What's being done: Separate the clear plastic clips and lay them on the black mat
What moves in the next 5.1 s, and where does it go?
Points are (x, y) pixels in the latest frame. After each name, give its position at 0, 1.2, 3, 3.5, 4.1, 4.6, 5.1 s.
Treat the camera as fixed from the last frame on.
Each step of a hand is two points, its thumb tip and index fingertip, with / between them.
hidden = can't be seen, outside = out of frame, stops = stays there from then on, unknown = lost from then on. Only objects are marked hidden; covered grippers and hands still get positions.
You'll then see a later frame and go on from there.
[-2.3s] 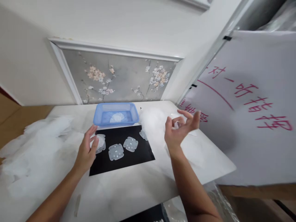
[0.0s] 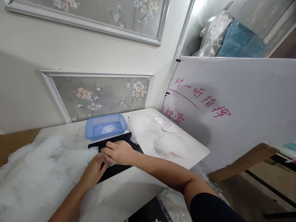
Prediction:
clear plastic clip: (109, 160) (112, 159) (115, 157) (115, 157) (112, 162) (113, 158) (109, 158)
bunch of clear plastic clips: hidden hidden (142, 141) hidden hidden (138, 155) (138, 157)
left hand: (109, 160)/(111, 161) (110, 156)/(112, 156) (104, 140)/(100, 149) (86, 192)/(78, 195) (112, 171)/(111, 168) (109, 153)/(107, 158) (98, 149)/(109, 147)
right hand: (103, 154)/(104, 152) (129, 136)/(126, 136) (130, 143)/(132, 146) (137, 162)/(138, 164) (124, 159)/(124, 157) (128, 143)/(132, 145) (128, 143)/(129, 143)

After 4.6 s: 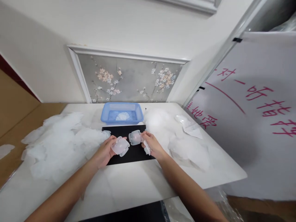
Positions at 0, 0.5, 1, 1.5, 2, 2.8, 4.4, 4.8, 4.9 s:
clear plastic clip: (135, 138) (134, 139) (141, 143) hidden hidden hidden hidden hidden hidden
bunch of clear plastic clips: (147, 148) (146, 149) (144, 150) (137, 155) (130, 103) (121, 114) stops
left hand: (117, 139)/(114, 144) (108, 133)/(118, 134) (106, 133)/(119, 134) (124, 149)/(126, 140) (126, 162)/(128, 161) (124, 160)/(126, 159) unknown
right hand: (138, 134)/(142, 137) (139, 134)/(139, 134) (138, 136)/(136, 138) (127, 143)/(127, 142) (124, 106)/(125, 106) (100, 146)/(95, 144) (159, 145)/(156, 142) stops

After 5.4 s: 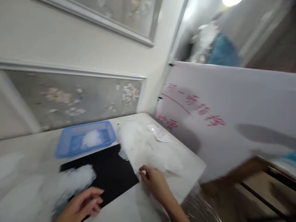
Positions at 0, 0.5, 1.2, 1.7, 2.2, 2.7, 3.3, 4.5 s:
clear plastic clip: hidden hidden (107, 183) (152, 146) (97, 173) (99, 175) (100, 176) (96, 181)
clear plastic clip: hidden (84, 190) (86, 192) (80, 189) (73, 180) (76, 188) (79, 186) (79, 197)
right hand: (141, 172)/(138, 172) (88, 190)/(89, 182) (108, 176)/(107, 168) (131, 142)/(129, 145) (101, 169)/(107, 165) (104, 173)/(104, 169) (106, 178)/(104, 171) (100, 180)/(101, 174)

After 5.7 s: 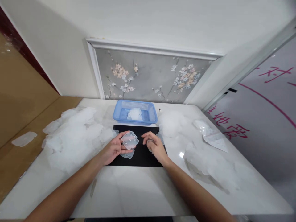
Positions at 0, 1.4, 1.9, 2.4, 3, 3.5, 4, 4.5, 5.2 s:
clear plastic clip: (151, 144) (156, 149) (151, 144) (153, 153) hidden hidden hidden hidden hidden
clear plastic clip: (129, 140) (143, 136) hidden hidden hidden hidden hidden hidden hidden
clear plastic clip: (128, 154) (128, 138) (129, 141) (140, 142) (149, 153) (154, 152) (155, 151) (157, 152) (157, 150)
clear plastic clip: hidden hidden hidden hidden (130, 141) (140, 137) (141, 137) (142, 136) (143, 134)
clear plastic clip: hidden hidden hidden (115, 141) (127, 147) (130, 146) (127, 140) (127, 138) (127, 134)
left hand: (121, 151)/(130, 132) (121, 129)/(128, 130) (120, 130)/(129, 131) (114, 136)/(118, 131) (132, 137)/(129, 139) (131, 141)/(131, 136) (125, 135)/(128, 132) (118, 129)/(126, 129) (115, 127)/(124, 127)
right hand: (147, 141)/(143, 137) (149, 130)/(148, 139) (141, 145)/(141, 140) (143, 136)/(142, 137) (138, 142)/(142, 139) (145, 134)/(148, 137) (146, 134)/(147, 136) (148, 136)/(150, 136) (148, 135)/(151, 135)

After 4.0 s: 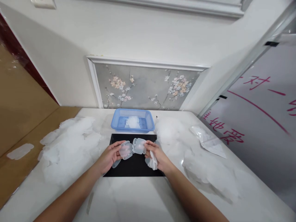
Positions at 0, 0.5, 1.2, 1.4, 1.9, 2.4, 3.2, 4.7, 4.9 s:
clear plastic clip: (139, 146) (140, 145) (141, 143) (141, 144) (143, 150) (143, 147) (143, 154) hidden hidden
clear plastic clip: (126, 150) (126, 147) (125, 144) (125, 144) (129, 148) (129, 148) (131, 153) hidden hidden
left hand: (123, 144)/(126, 141) (117, 139)/(125, 139) (113, 136)/(123, 136) (113, 136)/(123, 136) (119, 141)/(129, 145) (121, 140)/(125, 140) (128, 151)/(129, 146) (122, 150)/(121, 150) (122, 149)/(123, 146)
right hand: (144, 143)/(145, 145) (146, 144)/(149, 145) (146, 144)/(149, 144) (146, 143)/(149, 144) (147, 140)/(150, 149) (147, 149)/(146, 142) (142, 150)/(145, 147) (128, 156)/(128, 151) (134, 150)/(133, 147)

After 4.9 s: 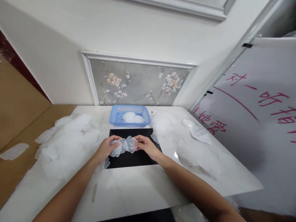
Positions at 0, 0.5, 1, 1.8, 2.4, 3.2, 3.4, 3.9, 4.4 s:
clear plastic clip: (132, 144) (136, 144) (136, 145) (156, 136) hidden hidden hidden hidden hidden
clear plastic clip: (122, 146) (122, 146) (122, 147) (124, 145) (126, 144) (134, 144) (134, 144) (149, 128) (156, 134)
clear plastic clip: (116, 150) (113, 152) (107, 156) (112, 152) (115, 150) (120, 147) (120, 145) (119, 145) (122, 145)
left hand: (122, 143)/(121, 140) (121, 145)/(122, 137) (119, 149)/(124, 139) unknown
right hand: (133, 143)/(132, 141) (139, 139)/(139, 140) (139, 140)/(137, 140) (158, 132)/(154, 133) (129, 144)/(128, 141) (138, 143)/(136, 137) (137, 145)/(134, 139) (155, 134)/(148, 129) (159, 129)/(158, 130)

